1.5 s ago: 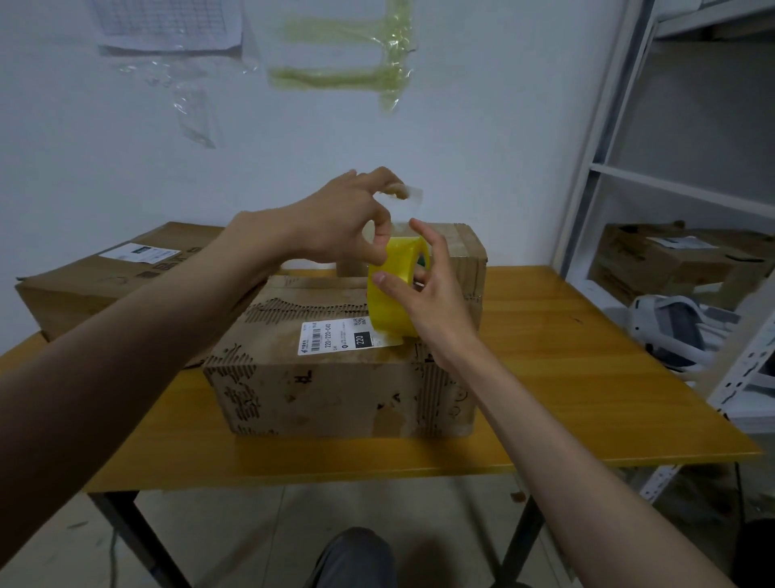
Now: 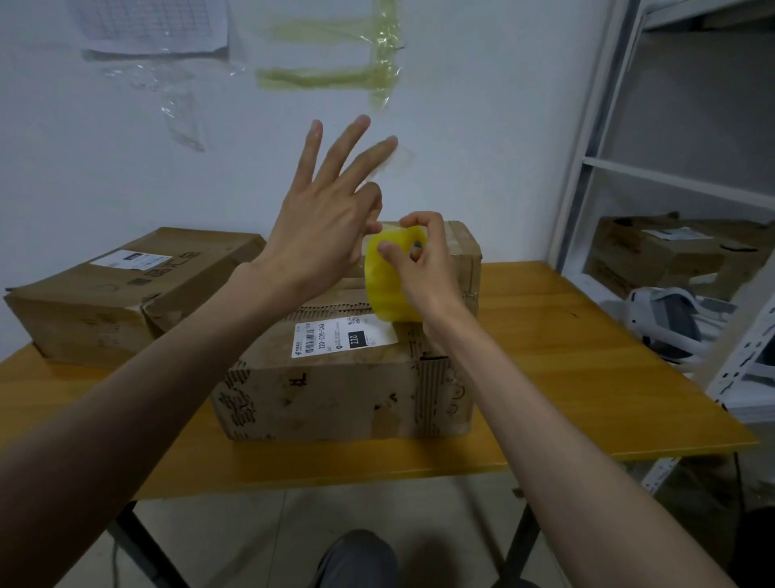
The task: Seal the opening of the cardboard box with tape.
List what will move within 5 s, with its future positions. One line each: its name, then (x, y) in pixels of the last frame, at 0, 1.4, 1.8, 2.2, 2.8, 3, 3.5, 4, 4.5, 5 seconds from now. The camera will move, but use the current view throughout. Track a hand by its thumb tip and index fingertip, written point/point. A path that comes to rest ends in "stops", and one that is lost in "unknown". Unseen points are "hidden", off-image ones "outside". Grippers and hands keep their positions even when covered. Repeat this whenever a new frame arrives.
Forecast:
yellow tape roll: (392, 276) (504, 306) (547, 401) (528, 393) stops
clear tape strip: (395, 160) (399, 189) (457, 237) (458, 242) (438, 243) (442, 252) (426, 283) (431, 320) (430, 326) (429, 331)
left hand: (371, 217)/(358, 215) (439, 207)/(422, 172) (452, 251)/(473, 223) (452, 255)/(470, 223) (421, 242)/(420, 215) (427, 257)/(405, 235) (408, 254)/(416, 285) (425, 336)/(403, 303) (436, 345)/(409, 306) (451, 355)/(431, 323)
right hand: (384, 241)/(403, 225) (488, 269)/(517, 239) (510, 362)/(533, 332) (525, 244)/(509, 260) (469, 249)/(478, 235) (466, 254)/(473, 241) (438, 285)/(438, 262) (428, 324)/(418, 299) (424, 328)/(414, 303) (419, 315)/(416, 305)

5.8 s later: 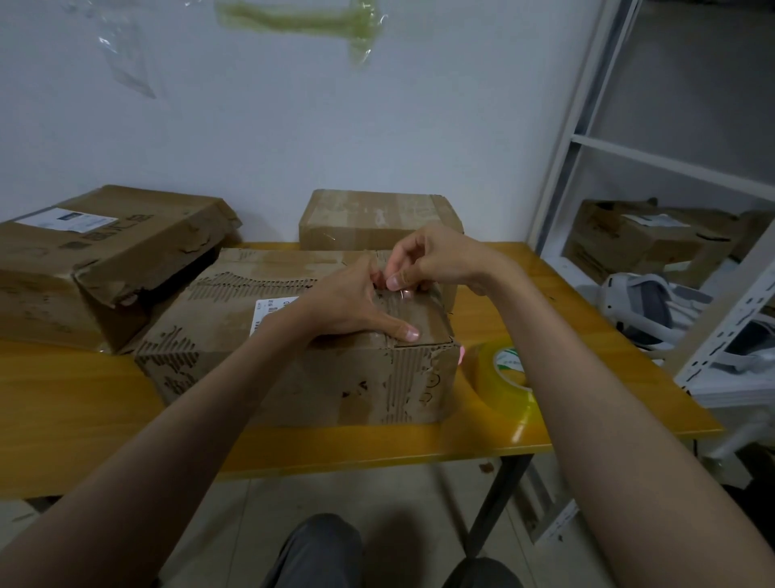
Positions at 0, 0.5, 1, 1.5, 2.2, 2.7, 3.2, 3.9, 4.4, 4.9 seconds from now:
left hand: (416, 331)/(385, 284) (411, 328)/(395, 325) (417, 324)/(403, 327) (415, 324)/(397, 324) (417, 336)/(391, 328) (412, 335)/(384, 281) (413, 330)/(411, 306) (409, 334)/(414, 327) (410, 319)/(387, 286) (393, 285)/(377, 280)
right hand: (391, 287)/(391, 283) (386, 272)/(385, 269) (392, 276)/(391, 272) (388, 277)/(388, 273) (396, 282)/(389, 279) (397, 296)/(394, 273) (407, 279)/(403, 269) (406, 319)/(404, 297) (397, 292)/(410, 287) (395, 330)/(404, 303)

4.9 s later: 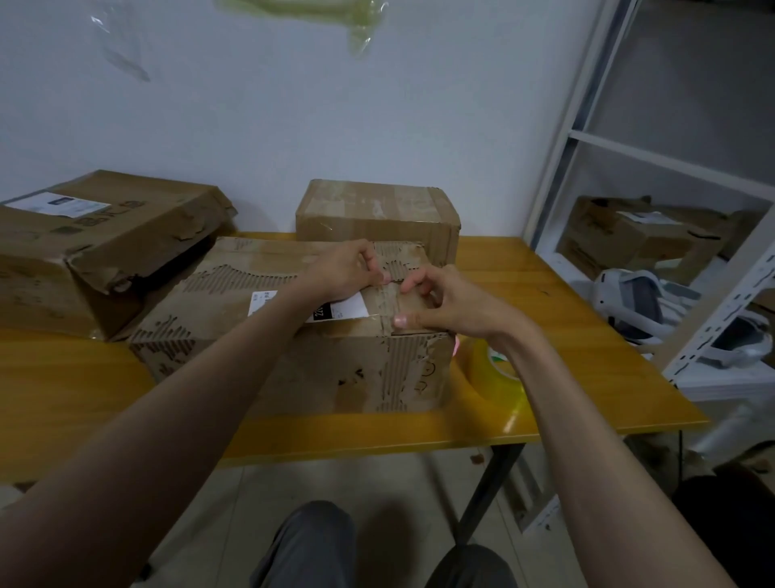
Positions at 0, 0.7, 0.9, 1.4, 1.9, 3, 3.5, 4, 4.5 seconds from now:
yellow tape roll: (496, 372) (505, 367) (505, 359) (496, 308) (483, 306) (521, 336) (467, 356) stops
small pink cutter: (457, 344) (457, 344) (457, 344) (457, 344) (457, 344) (457, 344) (474, 335) (490, 326) (492, 309)
clear tape strip: hidden hidden hidden hidden hidden (524, 251) (483, 282) (477, 276) (478, 271)
left hand: (390, 276)/(374, 271) (414, 351)/(423, 289) (418, 352)/(420, 286) (456, 251)/(466, 234) (440, 231)/(442, 235) (511, 203)/(526, 197) (482, 324)/(493, 255) (471, 277)/(489, 244) (470, 285)/(495, 245)
right hand: (392, 320)/(401, 294) (469, 390)/(496, 382) (485, 373)/(499, 349) (468, 345)/(483, 318) (446, 332)/(475, 315) (505, 291)/(499, 301) (473, 329)/(470, 325) (474, 324)/(472, 325) (499, 317)/(489, 295)

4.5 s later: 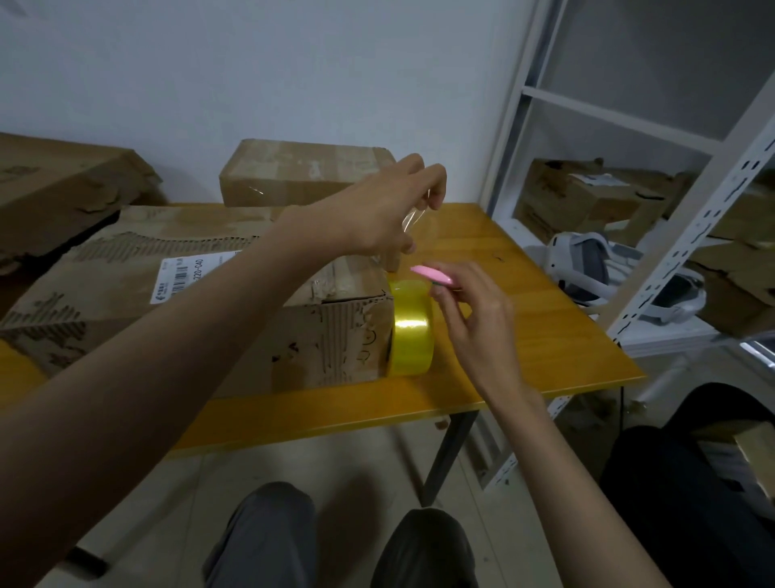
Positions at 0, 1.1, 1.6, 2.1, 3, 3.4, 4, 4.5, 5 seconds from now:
small pink cutter: (432, 275) (422, 288) (419, 283) (417, 281) (465, 298) (448, 325) (444, 328) hidden hidden
clear tape strip: (418, 235) (414, 235) (414, 233) (414, 231) (415, 193) (416, 185) (431, 193) (425, 232) (415, 241)
left hand: (410, 251)/(434, 205) (409, 246)/(431, 204) (401, 244)/(429, 205) (399, 242)/(426, 199) (415, 215)/(423, 175) (410, 184)/(416, 174) (422, 226)/(438, 169) (410, 301)/(438, 201) (393, 269)/(425, 213)
right hand: (440, 284)/(430, 261) (409, 286)/(422, 287) (401, 278)/(422, 284) (399, 273)/(422, 281) (448, 294)/(461, 299) (433, 319)/(441, 329) (458, 296)/(453, 289) (404, 327)/(429, 282) (402, 329)/(426, 285)

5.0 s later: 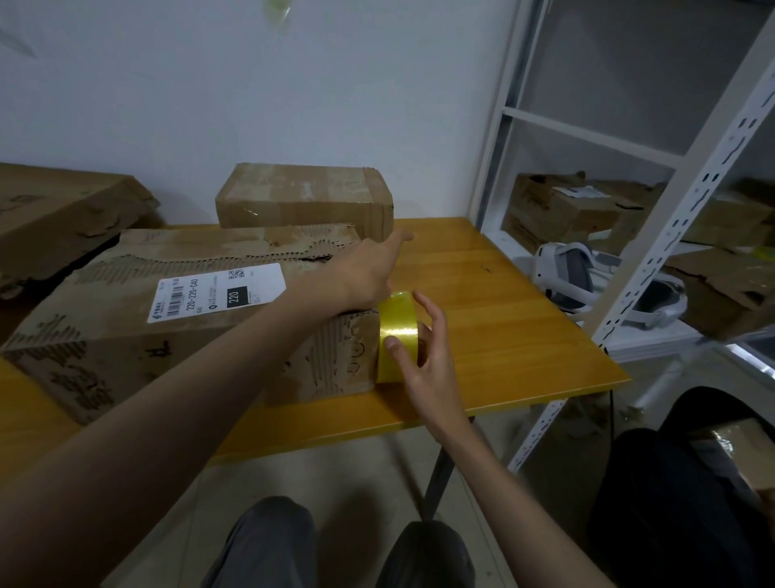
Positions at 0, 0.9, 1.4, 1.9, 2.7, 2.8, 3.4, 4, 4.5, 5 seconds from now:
yellow tape roll: (398, 336) (396, 333) (395, 334) (412, 326) (447, 331) stops
clear tape strip: (402, 256) (413, 247) (411, 248) (387, 234) (356, 219) (326, 220) (111, 287) (73, 392) (84, 391) (85, 395)
left hand: (382, 283)/(411, 230) (387, 273)/(417, 220) (392, 296)/(417, 223) (395, 234)/(393, 224) (343, 202)/(321, 186) (305, 196)/(284, 184) (17, 294)/(19, 287) (42, 425)/(36, 424) (82, 416)/(64, 416) (89, 419)/(61, 421)
right hand: (391, 340)/(413, 298) (387, 327)/(412, 314) (388, 332)/(417, 307) (384, 325)/(410, 291) (356, 227)/(349, 241) (323, 245)/(338, 246) (135, 296)/(145, 283) (40, 376)/(30, 374) (25, 375)/(37, 364) (42, 376)/(43, 364)

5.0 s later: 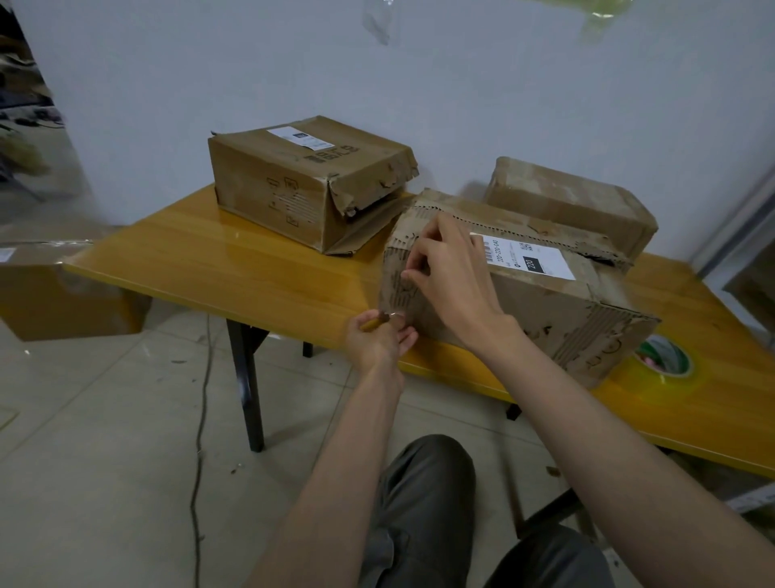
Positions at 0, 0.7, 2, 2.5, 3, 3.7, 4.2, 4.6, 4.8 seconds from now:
clear tape strip: (395, 299) (394, 295) (395, 296) (406, 303) (413, 300) stops
left hand: (402, 317)/(380, 311) (396, 318)/(398, 309) (413, 308)/(382, 291) (410, 324)/(386, 304) (390, 229)/(417, 229) (407, 318)/(437, 268) stops
right hand: (406, 276)/(413, 268) (405, 281)/(415, 270) (418, 281)/(419, 240) (413, 281)/(431, 251) (468, 277)/(488, 255) (503, 289)/(521, 277) (453, 305)/(484, 271) stops

